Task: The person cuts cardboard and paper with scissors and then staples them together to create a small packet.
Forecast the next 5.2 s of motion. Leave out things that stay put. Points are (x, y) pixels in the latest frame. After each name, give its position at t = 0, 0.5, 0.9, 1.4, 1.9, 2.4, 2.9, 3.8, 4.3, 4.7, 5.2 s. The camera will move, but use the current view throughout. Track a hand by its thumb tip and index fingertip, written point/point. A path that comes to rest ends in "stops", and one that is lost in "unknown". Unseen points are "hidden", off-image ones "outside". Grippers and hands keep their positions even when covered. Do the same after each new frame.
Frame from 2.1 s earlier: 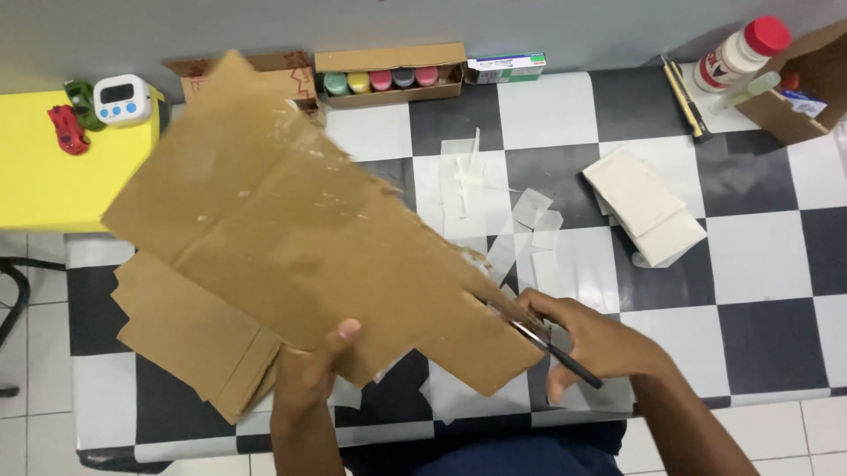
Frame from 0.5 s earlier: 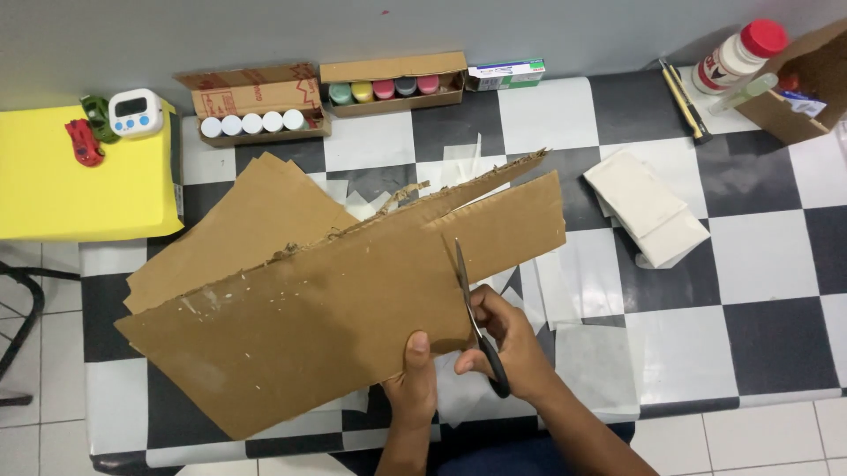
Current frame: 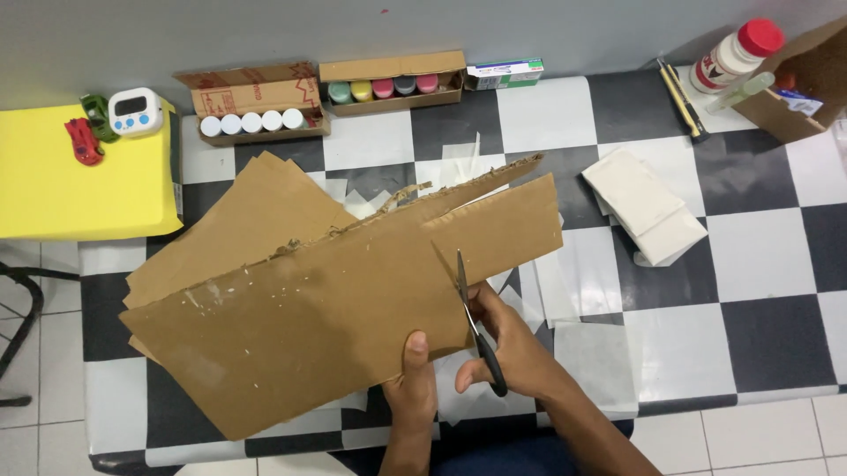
large cardboard sheet with white specks: (322, 315) (319, 320) (320, 316) (325, 313) (334, 312) (334, 315) (339, 319) (299, 315) (275, 318) (283, 310) (283, 310)
black-handled scissors: (472, 321) (471, 314) (469, 314) (469, 304) (477, 299) (476, 287) (478, 285) (469, 321) (579, 293) (598, 274) (577, 266)
small cardboard rectangle: (500, 229) (498, 226) (499, 229) (500, 229) (518, 236) (527, 256) (528, 255) (486, 257) stops
left hand: (417, 336)/(389, 306) (419, 335)/(395, 306) (418, 335)/(389, 301) (420, 333)/(397, 301) (429, 332)/(409, 302) (432, 334)/(416, 307) (437, 336)/(423, 306) (392, 343)/(369, 313) (337, 332)/(333, 315) (420, 360)/(437, 388) (477, 271)/(474, 228)
right hand: (458, 381)/(441, 288) (453, 358)/(462, 317) (456, 370)/(450, 309) (451, 355)/(462, 312) (457, 345)/(463, 301) (448, 322)/(456, 290) (450, 324)/(457, 284) (468, 372)/(434, 318) (560, 329)/(563, 254) (592, 306)/(596, 254) (567, 300)/(586, 266)

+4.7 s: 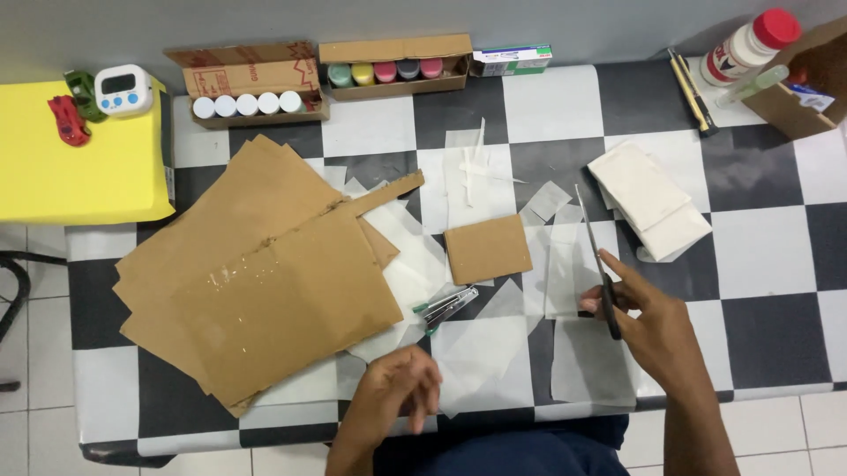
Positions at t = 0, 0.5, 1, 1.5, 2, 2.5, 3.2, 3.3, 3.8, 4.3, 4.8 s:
large cardboard sheet with white specks: (281, 299) (281, 299) (281, 299) (281, 299) (281, 299) (294, 296) (317, 310) (308, 318) (306, 308) (309, 299) (311, 273)
black-handled scissors: (602, 271) (581, 262) stops
small cardboard rectangle: (488, 249) (492, 250) (499, 304) (476, 323) (472, 287) (422, 296) (411, 319) (408, 322) (407, 324) (415, 321) (412, 311)
left hand: (420, 357)/(437, 385) (479, 267)/(477, 222) (475, 278)/(482, 270) (424, 306)/(435, 320) (379, 359)/(397, 329) (385, 330)/(398, 330) (452, 343)/(457, 340) (446, 343)/(457, 348) (448, 357)/(447, 342) (436, 359)/(423, 337) (430, 356)/(414, 313)
right hand: (595, 304)/(601, 250) (569, 297)/(590, 262) (527, 309)/(531, 256) (502, 310)/(502, 287) (513, 275)/(506, 260) (464, 281)/(465, 254) (451, 308)/(447, 259) (449, 310)/(446, 259) (451, 320)/(451, 265) (458, 319)/(462, 267) (453, 309)/(467, 259)

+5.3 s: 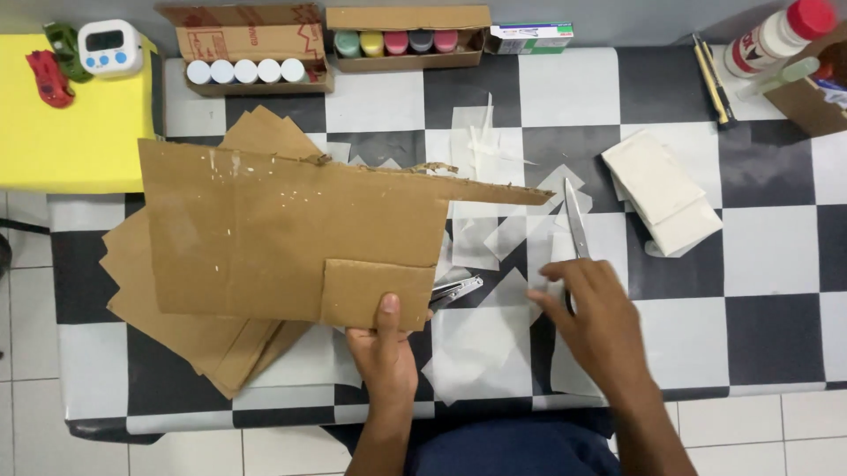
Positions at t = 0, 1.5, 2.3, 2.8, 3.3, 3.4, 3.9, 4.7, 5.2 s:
large cardboard sheet with white specks: (294, 238) (333, 224) (355, 229) (330, 234) (355, 259) (368, 258) (403, 255) (345, 228) (373, 228)
black-handled scissors: (580, 245) (528, 319) (531, 319) (537, 321) (516, 288) (526, 283) (566, 229) (604, 283) (484, 357)
small cardboard rectangle: (377, 295) (400, 309) (413, 313) (399, 309) (434, 308) (448, 306) (492, 272) (528, 293) (516, 293)
left hand: (389, 297)/(376, 275) (418, 316)/(417, 299) (433, 320)/(433, 310) (414, 316)/(414, 299) (449, 315)/(429, 277) (450, 313)/(428, 282) (447, 323)/(435, 297) (410, 299)/(357, 263) (442, 306)/(418, 292)
right hand: (531, 297)/(544, 277) (536, 376)/(513, 319) (532, 381)/(521, 329) (545, 386)/(513, 316) (470, 320)/(484, 283) (482, 317)/(492, 278) (528, 269)/(527, 238) (547, 321)/(590, 257) (467, 418)/(453, 348)

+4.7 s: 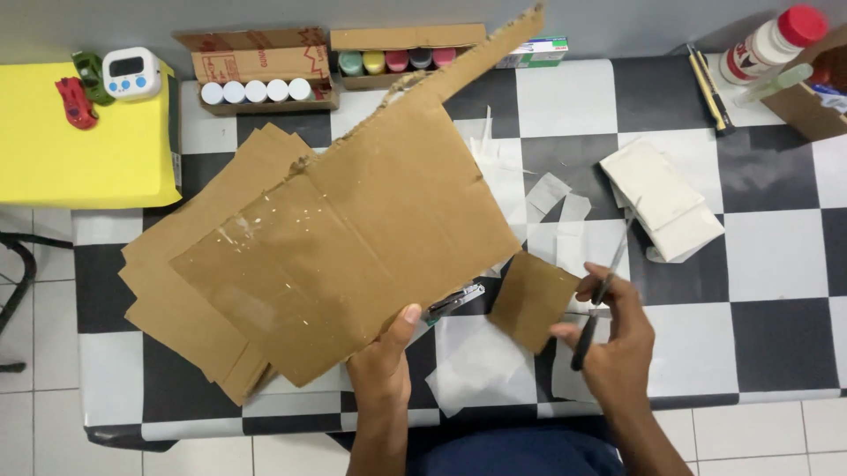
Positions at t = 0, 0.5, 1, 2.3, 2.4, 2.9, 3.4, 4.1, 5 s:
large cardboard sheet with white specks: (351, 238) (376, 238) (365, 255) (306, 252) (300, 257) (326, 270) (322, 278) (322, 278) (307, 260)
black-handled scissors: (602, 291) (483, 360) (475, 354) (588, 267) (594, 259) stops
small cardboard rectangle: (532, 301) (520, 302) (520, 302) (520, 302) (520, 302) (520, 302) (516, 303) (535, 294) (503, 294)
left hand: (414, 306)/(363, 272) (445, 313)/(421, 299) (445, 322)/(422, 301) (357, 300)/(359, 293) (348, 301)/(348, 296) (350, 325)/(376, 336) (445, 350)/(435, 387) (467, 363)/(447, 395) (320, 292)/(367, 250)
right hand: (549, 328)/(591, 266) (468, 423)/(456, 355) (474, 419)/(452, 354) (585, 322)/(595, 246) (604, 313)/(618, 244) (616, 293)/(622, 244) (514, 344)/(528, 266) (569, 291)/(578, 274) (539, 303)/(562, 315)

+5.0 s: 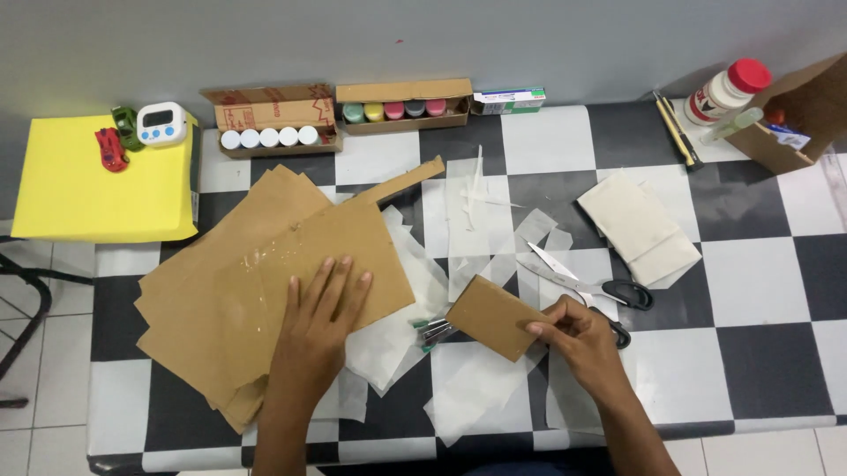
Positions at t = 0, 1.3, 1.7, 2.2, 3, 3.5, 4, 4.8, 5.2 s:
large cardboard sheet with white specks: (311, 284) (234, 326) stops
small cardboard rectangle: (496, 317) (461, 314) (460, 309) (503, 329) (476, 336) (467, 329) (465, 319) (464, 314) (472, 303)
translucent white paper square: (576, 390) (576, 390) (566, 372) (504, 319) (474, 334) (465, 327) (464, 315) (462, 310) (471, 298)
left hand: (322, 314)/(366, 275) (459, 323)/(448, 296) (451, 317)/(447, 296) (479, 329)/(490, 302) (465, 340)/(471, 306) (449, 330)/(464, 309) (443, 316)/(455, 303) (447, 313)/(448, 294) (441, 312)/(443, 302)
right hand: (529, 325)/(551, 337) (568, 368)/(568, 334) (578, 371)/(581, 364) (504, 325)/(541, 279) (495, 330)/(504, 315) (486, 324)/(495, 310) (485, 313)/(495, 297) (484, 308)/(495, 291) (487, 298)/(488, 269)

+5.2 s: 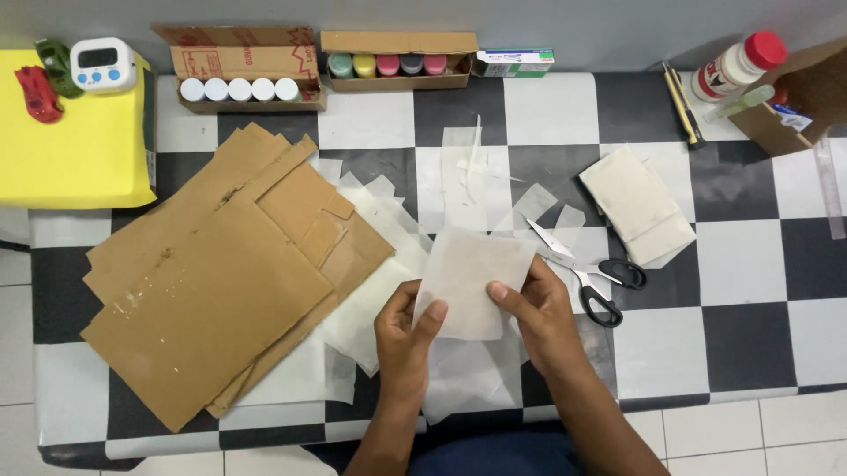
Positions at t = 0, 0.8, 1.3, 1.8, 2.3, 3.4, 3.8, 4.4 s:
small cardboard rectangle: (472, 288) (458, 281) (453, 290) (451, 290) (350, 296) (418, 308) (430, 317) (433, 330)
translucent white paper square: (474, 284) (458, 281) (455, 290) (451, 290) (351, 299) (418, 309) (430, 321) (435, 338)
small green and silver stapler: (434, 311) (434, 311) (434, 311) (434, 311) (434, 311) (492, 293) (501, 300) (509, 331)
left hand: (444, 301)/(442, 288) (449, 293)/(435, 275) (446, 297)/(435, 284) (436, 299)/(424, 278) (342, 303)/(326, 292) (405, 318)/(397, 307) (417, 324)/(410, 317) (422, 341)/(413, 336)
right hand: (493, 285)/(492, 253) (474, 292)/(482, 261) (492, 282)/(500, 262) (491, 284)/(497, 265) (545, 278)/(548, 261) (479, 314)/(472, 269) (481, 318)/(474, 272) (484, 356)/(467, 314)

